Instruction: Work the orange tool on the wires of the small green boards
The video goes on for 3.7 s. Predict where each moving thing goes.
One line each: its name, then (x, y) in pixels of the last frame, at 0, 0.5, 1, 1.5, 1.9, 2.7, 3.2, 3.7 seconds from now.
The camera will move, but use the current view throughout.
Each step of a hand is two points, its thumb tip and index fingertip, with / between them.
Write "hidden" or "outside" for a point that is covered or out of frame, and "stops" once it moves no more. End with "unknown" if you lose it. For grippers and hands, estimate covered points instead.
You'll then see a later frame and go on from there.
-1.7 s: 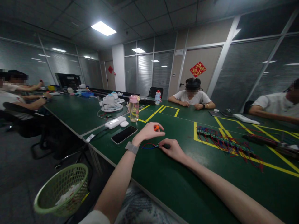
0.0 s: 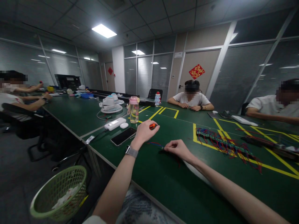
small green board with wires: (165, 149) (236, 170) (255, 174) (249, 175) stops
right hand: (164, 149)/(165, 150) (244, 176)/(242, 173) (264, 174)/(264, 176) (260, 179)/(256, 176) (259, 178)/(255, 176) (262, 183)/(255, 178) (266, 185)/(254, 177) (265, 185)/(250, 176)

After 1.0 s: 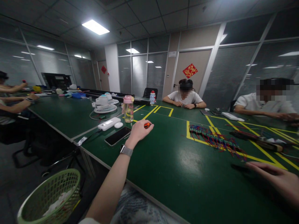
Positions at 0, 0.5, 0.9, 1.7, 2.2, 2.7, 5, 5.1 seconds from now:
small green board with wires: (241, 166) (236, 166) (236, 166) (236, 166) (235, 166) (234, 165) hidden hidden
right hand: (249, 165)/(248, 166) (245, 169)/(242, 167) (244, 169)/(241, 167) (247, 173)/(241, 169) (250, 175)/(240, 168) (249, 175)/(237, 167) (205, 124)/(202, 123) (200, 126)/(197, 125)

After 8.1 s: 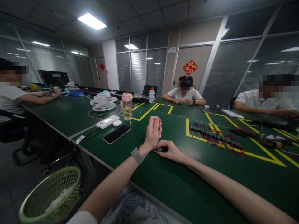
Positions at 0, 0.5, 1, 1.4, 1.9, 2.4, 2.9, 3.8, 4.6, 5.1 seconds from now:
left hand: (159, 120)/(161, 122) (161, 121)/(163, 123) (165, 123)/(166, 121) (159, 120)/(162, 118) (160, 122)/(162, 118) stops

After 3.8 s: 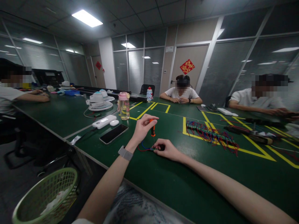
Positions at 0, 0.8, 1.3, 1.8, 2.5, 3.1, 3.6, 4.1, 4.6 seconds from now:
orange screwdriver: (153, 130) (152, 130) (154, 131) (157, 129) (154, 130) (154, 128) (153, 128) (153, 129) (155, 123)
right hand: (155, 152)/(154, 150) (155, 152)/(153, 149) (155, 152)/(153, 149) (155, 152)/(154, 150) (155, 152)/(153, 150) (155, 150)/(153, 148) (156, 149)/(153, 147) (155, 149)/(154, 147) (152, 128)/(153, 128)

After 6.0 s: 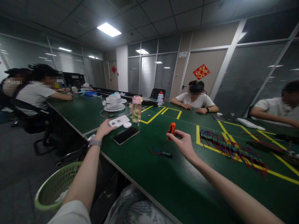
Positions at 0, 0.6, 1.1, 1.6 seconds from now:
left hand: (117, 127)/(112, 121) (138, 121)/(138, 112) (181, 129)/(181, 128) (176, 125)/(178, 124)
right hand: (168, 133)/(168, 135) (165, 136)/(166, 136) (167, 156)/(166, 149) (168, 155)/(167, 153)

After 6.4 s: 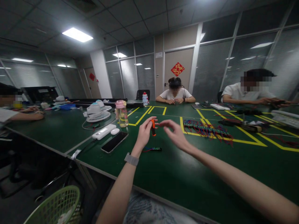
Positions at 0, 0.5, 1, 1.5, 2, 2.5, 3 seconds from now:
left hand: (152, 122)/(156, 118) (156, 123)/(159, 121) (154, 123)/(157, 119) (158, 121)/(162, 119) (157, 120)/(157, 118) (153, 118)/(155, 116) (153, 118)/(156, 115)
right hand: (161, 133)/(158, 130) (156, 151)/(155, 149) (156, 151)/(155, 149) (155, 149)/(154, 147) stops

